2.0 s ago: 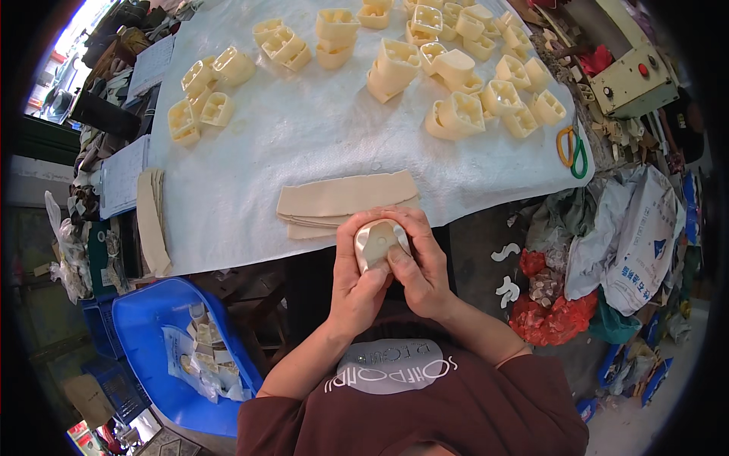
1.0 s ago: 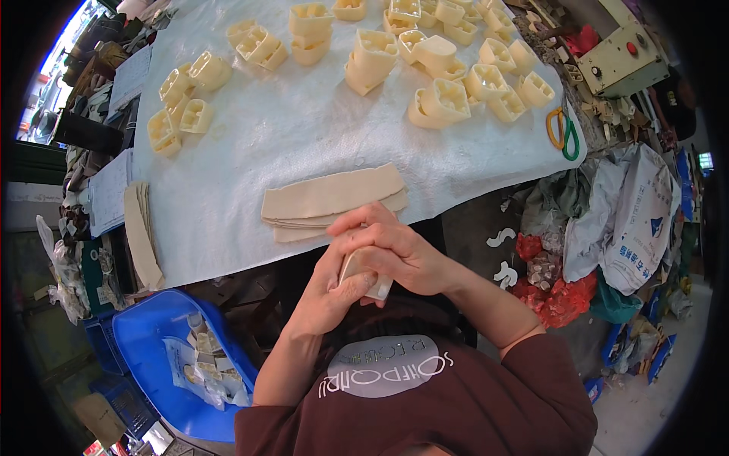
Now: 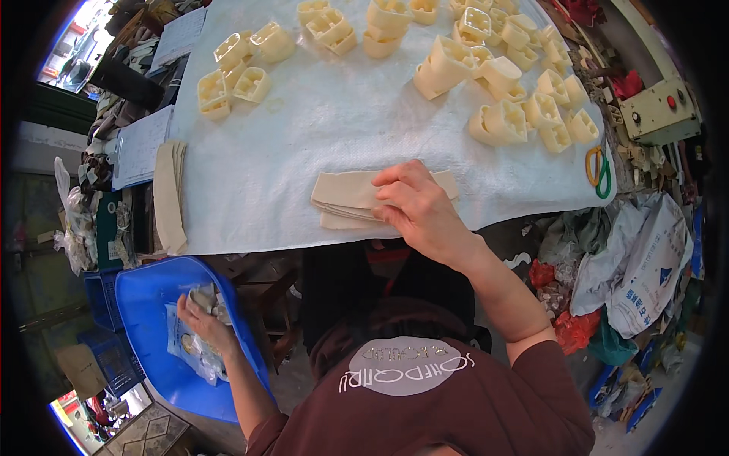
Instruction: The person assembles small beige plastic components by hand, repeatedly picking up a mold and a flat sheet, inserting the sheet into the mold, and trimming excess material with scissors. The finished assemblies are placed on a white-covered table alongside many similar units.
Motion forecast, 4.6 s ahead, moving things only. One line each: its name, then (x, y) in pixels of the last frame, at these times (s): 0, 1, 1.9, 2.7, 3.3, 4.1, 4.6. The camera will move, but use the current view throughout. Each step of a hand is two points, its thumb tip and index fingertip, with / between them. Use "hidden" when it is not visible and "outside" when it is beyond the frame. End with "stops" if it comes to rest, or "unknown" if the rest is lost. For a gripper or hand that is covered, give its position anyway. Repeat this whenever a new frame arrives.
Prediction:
cream plastic heel block: (252, 84) (252, 84) (275, 97) (385, 259) (389, 260) (389, 259) (389, 274)
beige leather strip: (370, 188) (506, 166) (577, 195) (420, 273) (422, 270) (422, 248) (428, 252)
left hand: (190, 305)/(185, 295) (358, 212)/(366, 188) (279, 122)/(277, 59) (384, 288)/(393, 247) (390, 285)/(396, 245) (405, 296)/(394, 270) (396, 319)/(385, 298)
right hand: (380, 212)/(384, 202) (534, 150)/(548, 142) (571, 200)/(573, 181) (411, 283)/(424, 270) (417, 277)/(436, 269) (418, 313)/(398, 231) (448, 248)/(431, 232)

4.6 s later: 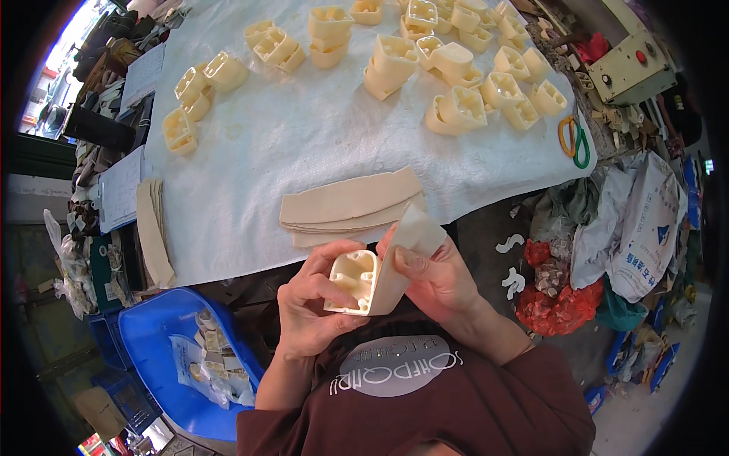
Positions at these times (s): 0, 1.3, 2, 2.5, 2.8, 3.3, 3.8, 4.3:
cream plastic heel block: (355, 282) (362, 259) (368, 287) (370, 270) (377, 270) (391, 285) (387, 247) (370, 250)
beige leather strip: (401, 253) (420, 231) (405, 258) (387, 255) (389, 256) (389, 280) hidden hidden
left hand: (369, 325)/(356, 306) (392, 290)/(343, 229) (382, 330)/(370, 276) (398, 292)/(356, 231) (399, 288)/(376, 246) (407, 313)/(394, 266) (403, 310)/(348, 201) (372, 282)/(350, 211)
right hand: (408, 249)/(392, 234) (398, 250)/(386, 232) (400, 258)/(403, 252) (403, 284)/(408, 267) (400, 299)/(407, 269) (414, 297)/(368, 228) (387, 277)/(364, 209) (381, 261)/(365, 209)

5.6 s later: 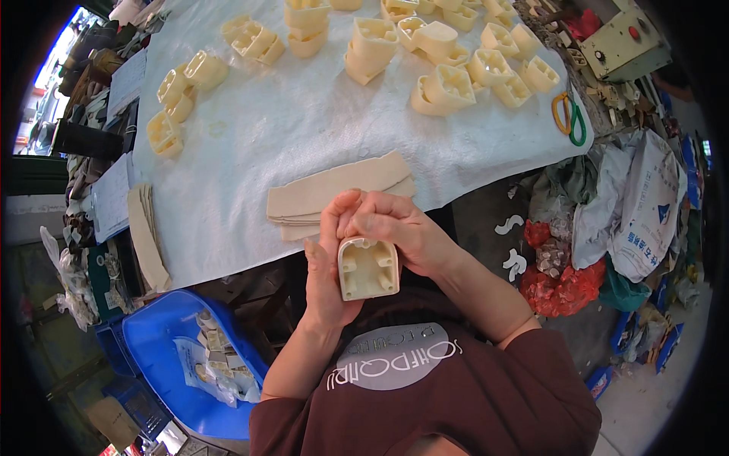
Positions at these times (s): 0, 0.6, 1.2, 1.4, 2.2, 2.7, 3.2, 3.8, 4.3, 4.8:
cream plastic heel block: (368, 268) (350, 240) (370, 220) (369, 225) (385, 269) (379, 250) (348, 243) hidden hidden hidden
beige leather strip: (337, 185) (337, 185) (337, 185) (337, 185) (337, 185) (337, 185) (337, 185) (337, 185) (337, 185) (297, 192)
left hand: (306, 239)/(353, 195) (306, 219)/(330, 183) (356, 250)/(343, 195) (360, 242)/(354, 190) (385, 280)/(386, 223) (381, 258)/(381, 213) (329, 233)/(331, 210) (196, 349)/(184, 351) (289, 258)/(281, 245) (321, 237)/(317, 215)
right hand: (364, 217)/(356, 234) (366, 282)/(355, 197) (369, 257)/(375, 188) (371, 253)/(374, 193) (388, 232)/(363, 233) (402, 227)/(367, 218) (371, 264)/(358, 209) (324, 217)/(326, 203) (330, 201)/(324, 195) (327, 193)/(323, 188)

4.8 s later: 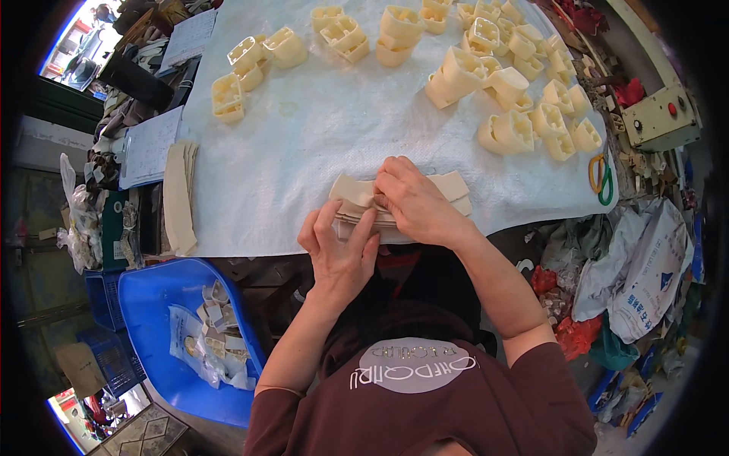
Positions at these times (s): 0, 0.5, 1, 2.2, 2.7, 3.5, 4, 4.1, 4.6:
beige leather strip: (370, 192) (575, 185) (575, 204) (525, 220) (512, 215) (438, 296) (420, 276) (427, 273) (425, 270)
beige leather strip: hidden (398, 175) (353, 167) stops
cream plastic heel block: (227, 93) (227, 93) (227, 93) (269, 150) (205, 150) (385, 245) (392, 256) (392, 257) (397, 260)
cream plastic heel block: (230, 113) (230, 113) (230, 113) (281, 167) (275, 161) stops
left hand: (368, 240)/(374, 218) (369, 237)/(373, 207) (263, 144)/(255, 112) (275, 168)/(267, 122) (196, 161)/(207, 146) (382, 266)/(391, 232) (386, 281)/(401, 242) (388, 281)/(403, 245) (390, 289)/(410, 249)
right hand: (387, 199)/(384, 194) (613, 167)/(588, 151) (597, 195)/(593, 188) (547, 200)/(544, 197) (531, 209)/(530, 202) (449, 299)/(457, 281) (431, 275)/(438, 264) (429, 273)/(439, 263) (430, 267)/(443, 259)

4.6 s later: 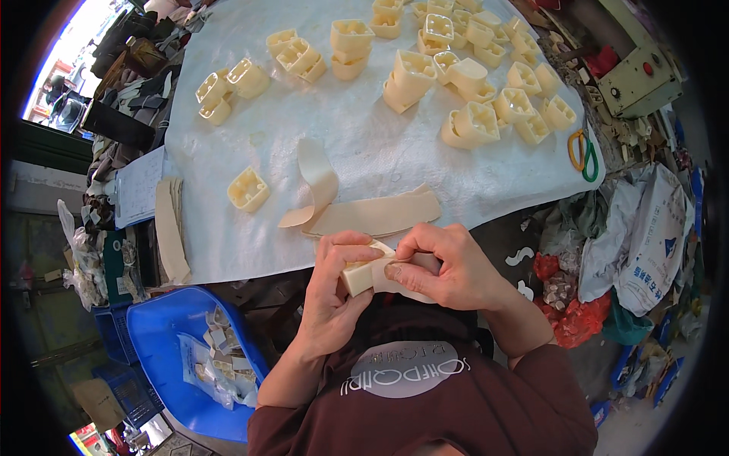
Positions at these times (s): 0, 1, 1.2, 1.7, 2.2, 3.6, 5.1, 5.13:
beige leather strip: (401, 276) (399, 269) (421, 247) (415, 259) (423, 239) (422, 264) (413, 286) (416, 289)
cream plastic heel block: (364, 270) (365, 267) (369, 273) (371, 293) (386, 290) (385, 289) (419, 288) (422, 291)
left hand: (364, 298)/(375, 258) (383, 296)/(375, 266) (381, 306)/(373, 278) (375, 339)/(369, 311) (382, 344)/(381, 313) (405, 331)/(380, 279) (425, 316)/(412, 278) (426, 320)/(415, 281)
right hand: (394, 274)/(407, 265) (369, 346)/(360, 282) (421, 298)/(392, 225) (421, 258)/(405, 245) (416, 256)/(394, 239) (416, 265)/(411, 258) (438, 298)/(398, 226) (439, 301)/(396, 229)

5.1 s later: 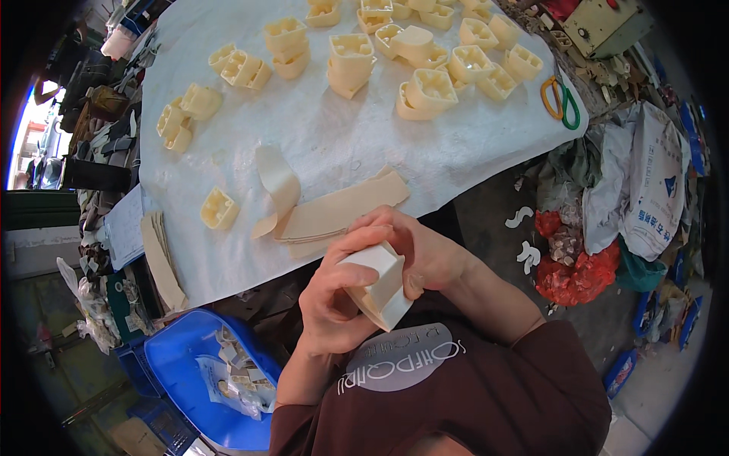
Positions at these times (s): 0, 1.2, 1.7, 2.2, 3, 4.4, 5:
cream plastic heel block: (378, 285) (345, 241) (346, 246) (347, 271) (354, 265) (361, 232) (360, 267)
left hand: (404, 310)/(376, 274) (354, 270)/(322, 205) (294, 260)/(323, 200) (325, 242)/(345, 207) (326, 230)/(332, 199) (352, 243)/(349, 207) (364, 274)/(362, 218)
right hand: (406, 291)/(355, 221) (358, 254)/(337, 206) (350, 298)/(343, 205) (360, 318)/(334, 236) (355, 242)/(333, 224) (382, 245)/(361, 199) (372, 224)/(337, 223)

